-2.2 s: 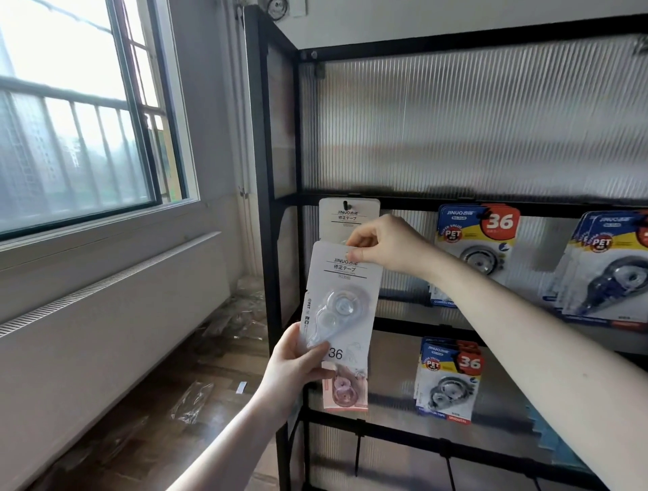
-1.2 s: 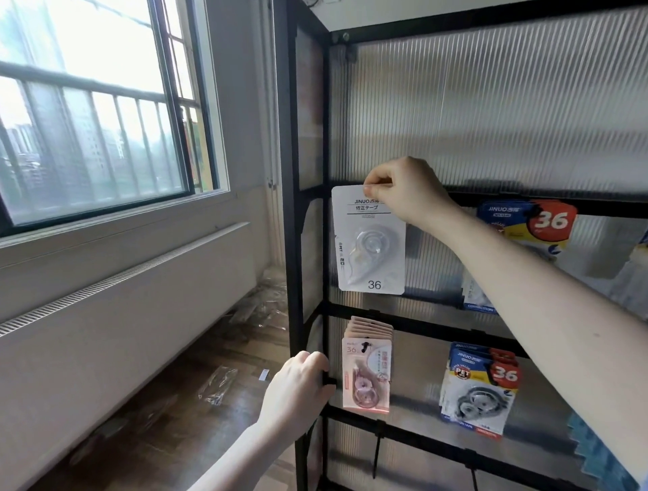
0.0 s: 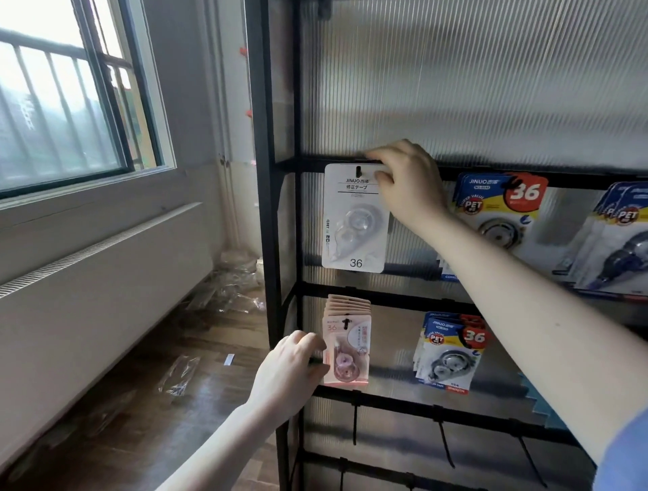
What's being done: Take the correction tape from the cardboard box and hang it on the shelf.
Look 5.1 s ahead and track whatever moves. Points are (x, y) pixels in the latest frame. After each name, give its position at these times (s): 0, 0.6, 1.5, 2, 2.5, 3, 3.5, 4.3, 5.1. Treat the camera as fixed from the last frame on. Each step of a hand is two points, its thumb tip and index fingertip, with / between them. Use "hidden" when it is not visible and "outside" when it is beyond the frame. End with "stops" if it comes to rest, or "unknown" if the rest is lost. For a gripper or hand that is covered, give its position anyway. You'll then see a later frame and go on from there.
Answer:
left hand: (331, 355)/(327, 337) (387, 397)/(377, 374) outside outside outside outside outside outside outside
right hand: (383, 168)/(369, 151) (486, 346)/(475, 329) outside outside outside outside outside outside outside

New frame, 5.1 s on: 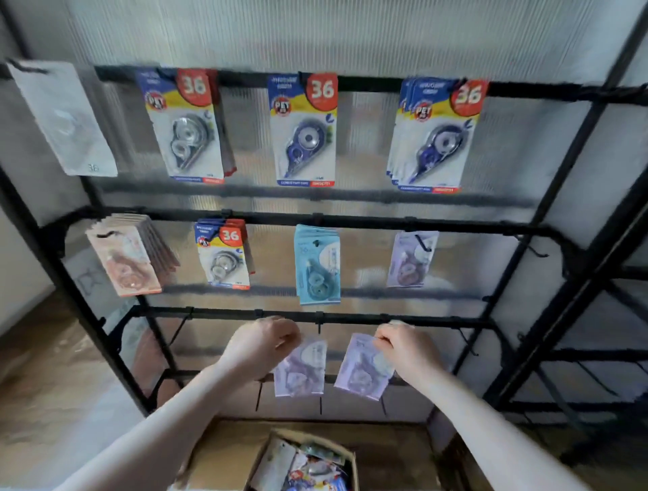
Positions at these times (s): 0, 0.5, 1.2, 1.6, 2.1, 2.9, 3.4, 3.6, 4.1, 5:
purple correction tape pack: (366, 366) (452, 310) (439, 276) (434, 275) (427, 259) hidden hidden hidden hidden hidden
purple correction tape pack: (300, 366) (384, 335) (384, 287) (394, 290) (405, 289) (430, 272) (424, 266) (422, 267) stops
left hand: (301, 332)/(298, 331) (374, 295)/(366, 297) (374, 257)/(371, 259) (386, 258)/(381, 260) (398, 259)/(394, 260) (431, 244)/(429, 245) (420, 238)/(421, 238) (420, 235)/(418, 235) (417, 238)/(418, 229) (274, 360)/(271, 342)
right hand: (377, 332)/(377, 340) (445, 268)/(445, 275) (430, 241)/(423, 245) (430, 240)/(421, 242) (424, 230)/(416, 232) (473, 249)/(466, 250) (474, 257)/(465, 258) (475, 263)/(465, 264) (474, 273)/(464, 274) (369, 349)/(365, 345)

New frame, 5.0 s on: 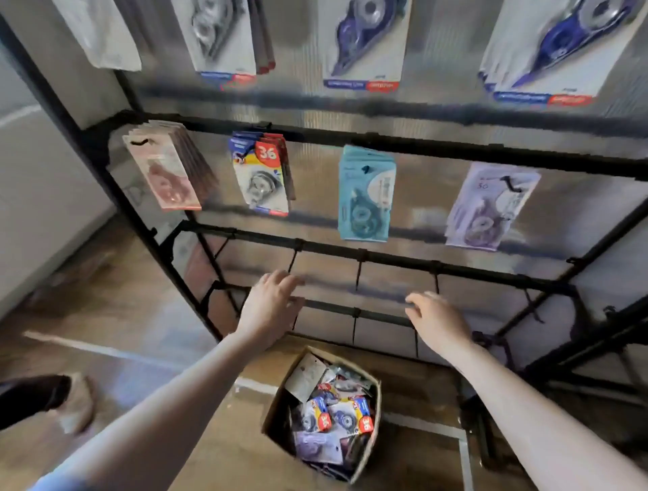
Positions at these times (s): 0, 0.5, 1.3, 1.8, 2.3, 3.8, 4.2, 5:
purple correction tape pack: (318, 446) (318, 446) (318, 446) (312, 444) (308, 435) (464, 241) (515, 220) (501, 218)
blue correction tape pack: (350, 417) (350, 417) (350, 417) (346, 417) (344, 415) (521, 311) (564, 286) (560, 273)
left hand: (304, 296)/(302, 278) (284, 378)/(281, 368) (323, 465)/(338, 453) (311, 465)/(319, 458) (300, 457)/(305, 447) (479, 204)/(465, 204) (532, 175)/(527, 174) (508, 180)/(510, 177)
right hand: (409, 300)/(405, 295) (360, 378)/(360, 375) (371, 449)/(370, 448) (365, 424)/(368, 411) (361, 415)/(364, 421) (515, 276)/(517, 282) (554, 252)/(553, 259) (554, 244)/(551, 249)

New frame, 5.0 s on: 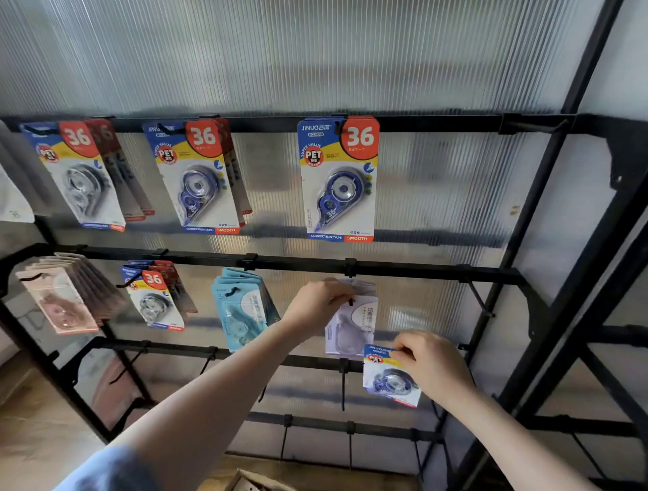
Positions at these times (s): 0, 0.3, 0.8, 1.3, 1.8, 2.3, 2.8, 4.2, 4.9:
blue correction tape pack: (392, 376) (397, 381) (381, 373) (328, 350) (257, 292) (193, 245) (194, 197) (194, 187) (199, 182)
left hand: (347, 292)/(354, 287) (349, 287)/(355, 279) (319, 296)/(322, 286) (236, 299)/(240, 287) (158, 281)/(167, 270) (123, 280)/(136, 267) (143, 265)/(156, 254) (155, 274)/(167, 266) (148, 278)/(159, 271)
right hand: (392, 345)/(394, 350) (397, 348)/(399, 350) (377, 336)/(380, 338) (323, 311)/(328, 317) (252, 247)/(259, 254) (184, 194)/(191, 203) (177, 140)/(187, 145) (176, 116)/(178, 118) (187, 117)/(185, 117)

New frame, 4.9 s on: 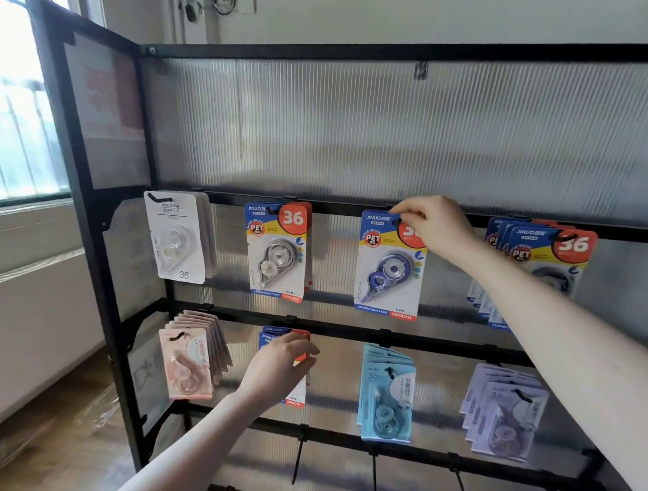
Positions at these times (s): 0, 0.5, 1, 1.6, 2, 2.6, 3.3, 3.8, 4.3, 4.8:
left hand: (316, 353)/(321, 345) (316, 360)/(322, 351) (318, 412)/(316, 397) outside outside outside outside outside outside outside
right hand: (402, 211)/(390, 209) (429, 245)/(431, 217) (431, 378)/(429, 358) outside outside outside outside outside outside outside

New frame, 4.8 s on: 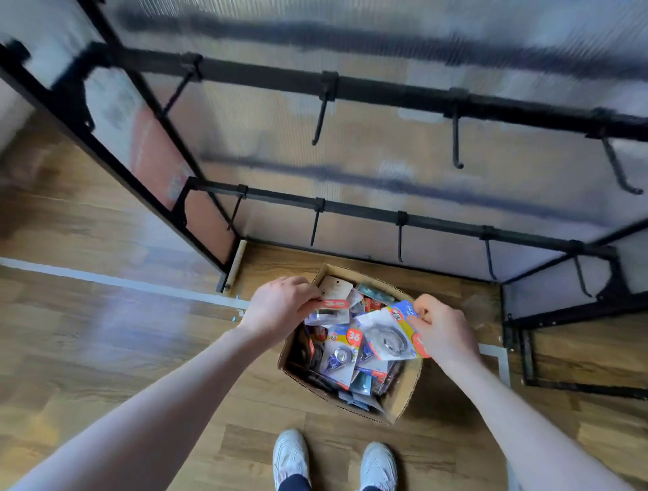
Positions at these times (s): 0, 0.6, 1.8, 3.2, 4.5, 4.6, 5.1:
blue correction tape pack: (326, 311) (257, 193) hidden hidden hidden hidden hidden
gray correction tape pack: (393, 333) (465, 250) hidden outside outside stops
left hand: (325, 299)/(319, 293) (290, 146)/(293, 142) unknown
right hand: (410, 313)/(412, 315) (500, 199)/(470, 200) unknown

